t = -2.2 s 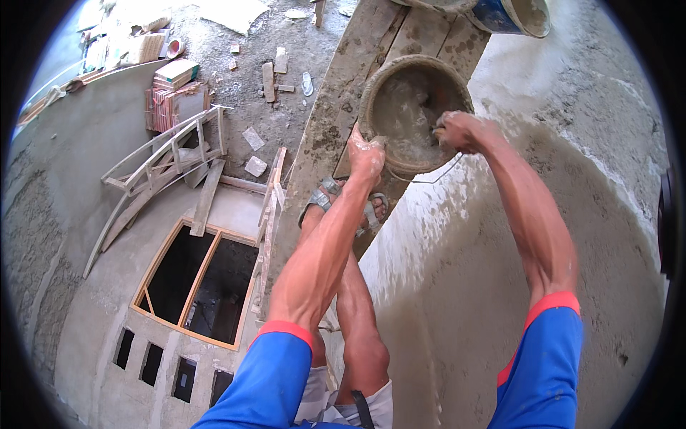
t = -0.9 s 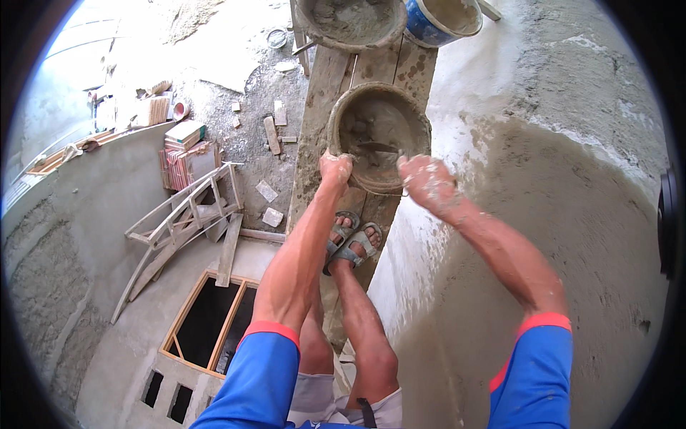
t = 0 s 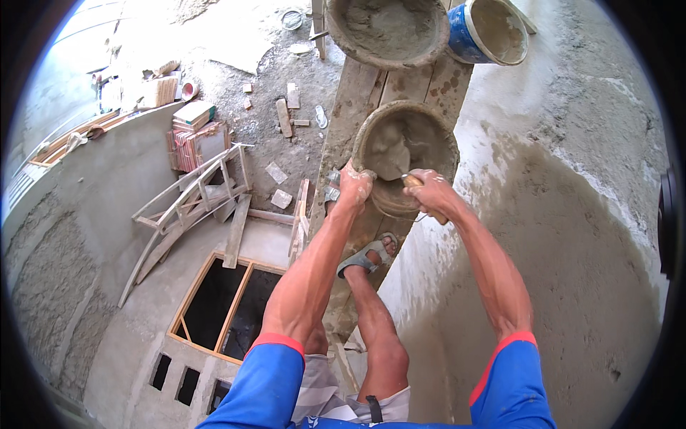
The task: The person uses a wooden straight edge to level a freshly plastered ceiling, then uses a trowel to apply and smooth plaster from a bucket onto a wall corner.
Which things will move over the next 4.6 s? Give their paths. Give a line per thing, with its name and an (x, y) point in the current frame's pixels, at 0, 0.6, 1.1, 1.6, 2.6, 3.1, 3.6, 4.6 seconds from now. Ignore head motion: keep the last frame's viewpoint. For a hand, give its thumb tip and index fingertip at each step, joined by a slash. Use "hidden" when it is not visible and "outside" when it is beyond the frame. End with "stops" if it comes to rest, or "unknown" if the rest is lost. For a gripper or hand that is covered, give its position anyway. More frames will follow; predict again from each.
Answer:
wooden-handled trowel: (403, 174) (415, 138) (460, 135) outside (376, 43) (408, 52) (422, 160) outside
mixing bucket of thin plaster: (405, 157) (412, 127) (395, 136) stops
bucket of thick mortar: (387, 28) (387, 28) (387, 28) (387, 28) (374, 15) stops
left hand: (370, 173)/(364, 156) (378, 149)/(373, 134) (361, 153)/(357, 139) (351, 56)/(322, 51) (343, 45)/(336, 41) (339, 76)/(316, 77) (360, 153)/(345, 136) (357, 47)/(343, 42)
right hand: (407, 193)/(408, 189) (418, 163)/(418, 159) (476, 163)/(479, 154) (445, 13)/(445, 10) (373, 55)/(377, 55) (409, 74)/(408, 66) (426, 193)/(432, 169) outside

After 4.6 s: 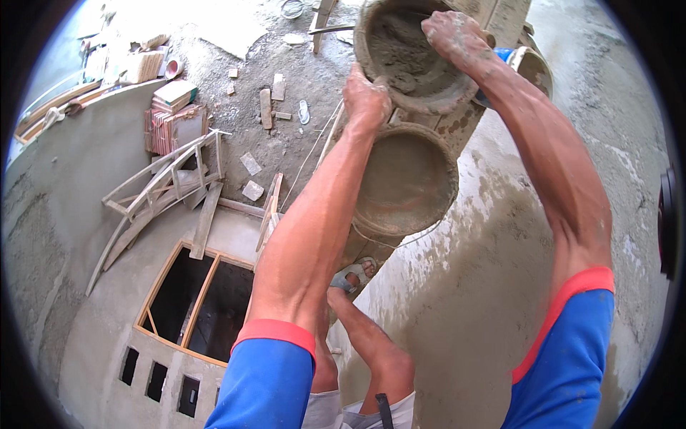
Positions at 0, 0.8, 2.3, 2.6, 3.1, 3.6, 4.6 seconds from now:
wooden-handled trowel: (420, 21) (451, 67) (444, 112) (439, 211) (409, 196) (421, 195) (420, 171)
left hand: (379, 77)/(364, 67) (393, 84)/(376, 70) (356, 132)/(325, 117) (361, 176)/(352, 161) (358, 184)/(355, 166) (343, 226)/(355, 214) (363, 189)/(361, 168)
right hand: (439, 34)/(434, 31) (459, 84)/(463, 79) (444, 142)/(442, 124) (447, 243)/(444, 218) (415, 232)/(417, 211) (441, 237)/(439, 231) (431, 203)/(426, 195)

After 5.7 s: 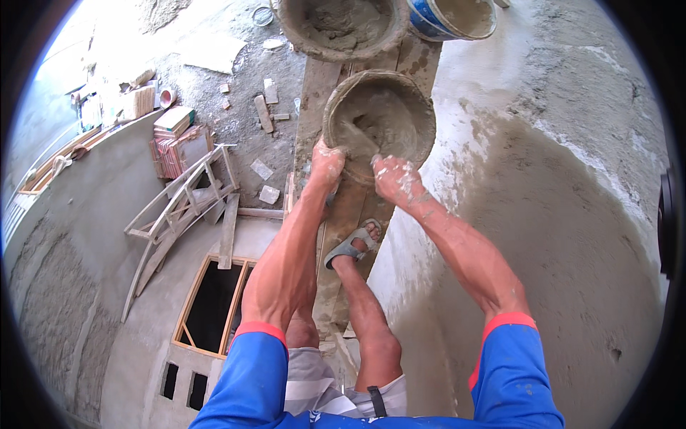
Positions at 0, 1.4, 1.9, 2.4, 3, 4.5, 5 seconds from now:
wooden-handled trowel: (371, 146) (394, 123) (391, 155) (388, 127) (414, 117) (371, 18) (380, 35)
mixing bucket of thin plaster: (378, 125) (378, 130) (383, 132) (380, 131) (377, 133) (363, 127) (363, 127)
left hand: (348, 147)/(346, 134) (346, 160)/(344, 156) (343, 163)/(344, 159) (348, 164)/(345, 157) (348, 166)/(345, 153) (327, 60)/(307, 49) (332, 70)/(307, 60)
right hand: (381, 170)/(382, 166) (396, 146)/(395, 145) (396, 181)/(395, 177) (391, 160)/(388, 154) (417, 151)/(415, 144) (388, 13)/(390, 13) (397, 34)/(397, 31)

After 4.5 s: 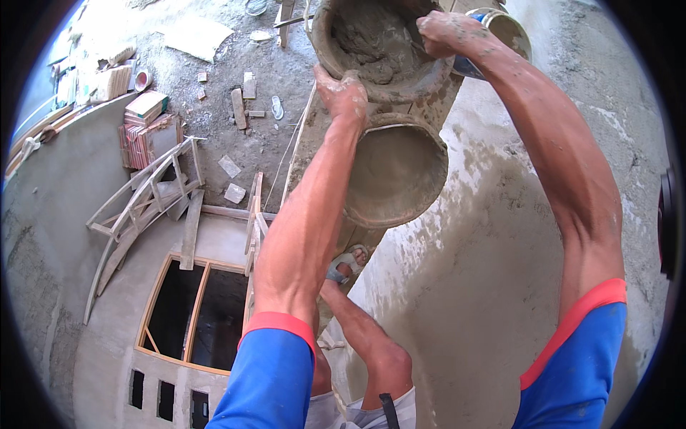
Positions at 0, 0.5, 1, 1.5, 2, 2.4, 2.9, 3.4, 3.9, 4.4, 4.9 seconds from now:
wooden-handled trowel: (414, 41) (419, 62) (426, 80) (404, 79) (392, 65) (439, 89) (416, 205) (409, 183) (412, 187) (386, 193) (416, 150)
bucket of thick mortar: (383, 41) (377, 47) (402, 46) (390, 44) (387, 40) (381, 40) stops
left hand: (353, 77)/(330, 57) (355, 89)/(326, 70) (372, 83)/(331, 64) (368, 81)/(319, 63) (364, 71)/(331, 61) (322, 94)/(291, 81) (359, 192)/(342, 167) (358, 196)/(348, 177) (353, 182)/(348, 173) (350, 186)/(349, 175) (345, 184)/(345, 175)
right hand: (435, 42)/(435, 40) (440, 67)/(437, 63) (441, 93)/(437, 80) (416, 95)/(413, 82) (393, 85)/(392, 79) (444, 123)/(446, 105) (423, 236)/(421, 215) (411, 217)/(409, 199) (408, 211)/(406, 205) (395, 219)/(394, 215) (422, 177)/(418, 177)

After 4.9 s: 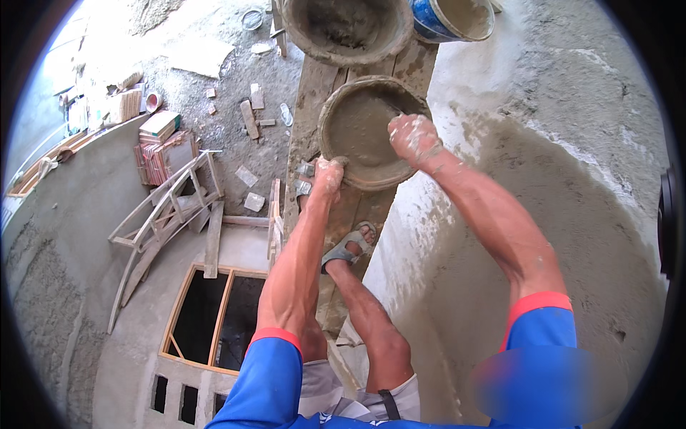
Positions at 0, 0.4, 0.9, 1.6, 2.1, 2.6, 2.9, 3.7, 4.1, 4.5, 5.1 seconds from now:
wooden-handled trowel: (397, 113) (380, 157) (406, 133) (408, 109) (383, 161) (415, 139) (379, 137) (420, 125) (385, 119) (378, 165) (394, 114)
left hand: (341, 159)/(341, 152) (343, 163)/(342, 156) (342, 160)/(341, 155) (343, 154)/(345, 148) (351, 163)/(352, 160) (346, 165)/(347, 157) (349, 164)/(352, 157) (348, 166)/(349, 160) (344, 169)/(343, 158) stops
right hand: (406, 136)/(404, 138) (391, 174)/(389, 164) (412, 169)/(415, 160) (419, 136)/(417, 131) (393, 170)/(391, 163) (428, 168)/(426, 150) (389, 161)/(389, 159) (434, 156)/(429, 142) (402, 155)/(400, 148) (391, 179)/(390, 164) (403, 146)/(398, 136)

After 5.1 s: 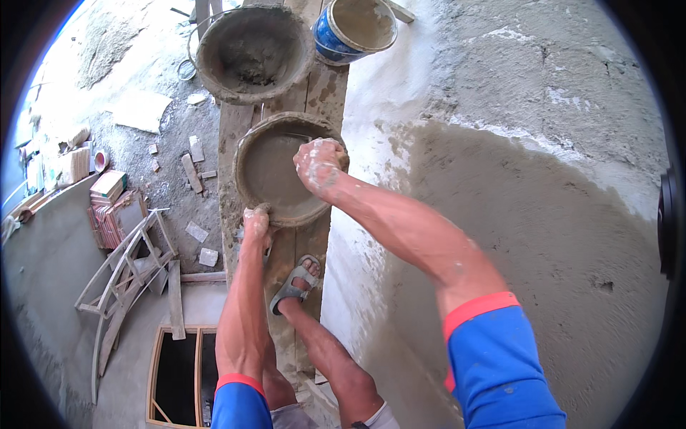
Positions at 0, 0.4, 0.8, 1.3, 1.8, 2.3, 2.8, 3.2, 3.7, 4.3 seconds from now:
wooden-handled trowel: (308, 140) (310, 184) (314, 181) (318, 160) (314, 183) (305, 144) (318, 180) (308, 137) (314, 178) (324, 173)
right hand: (320, 170)/(316, 162) (320, 190)/(318, 182) (327, 205)/(325, 185) (328, 179)/(327, 174) (335, 196)/(329, 185) (322, 168)/(320, 168) (332, 204)/(328, 187) (333, 158)/(324, 147) (323, 179)/(321, 174) (349, 196)/(343, 180)

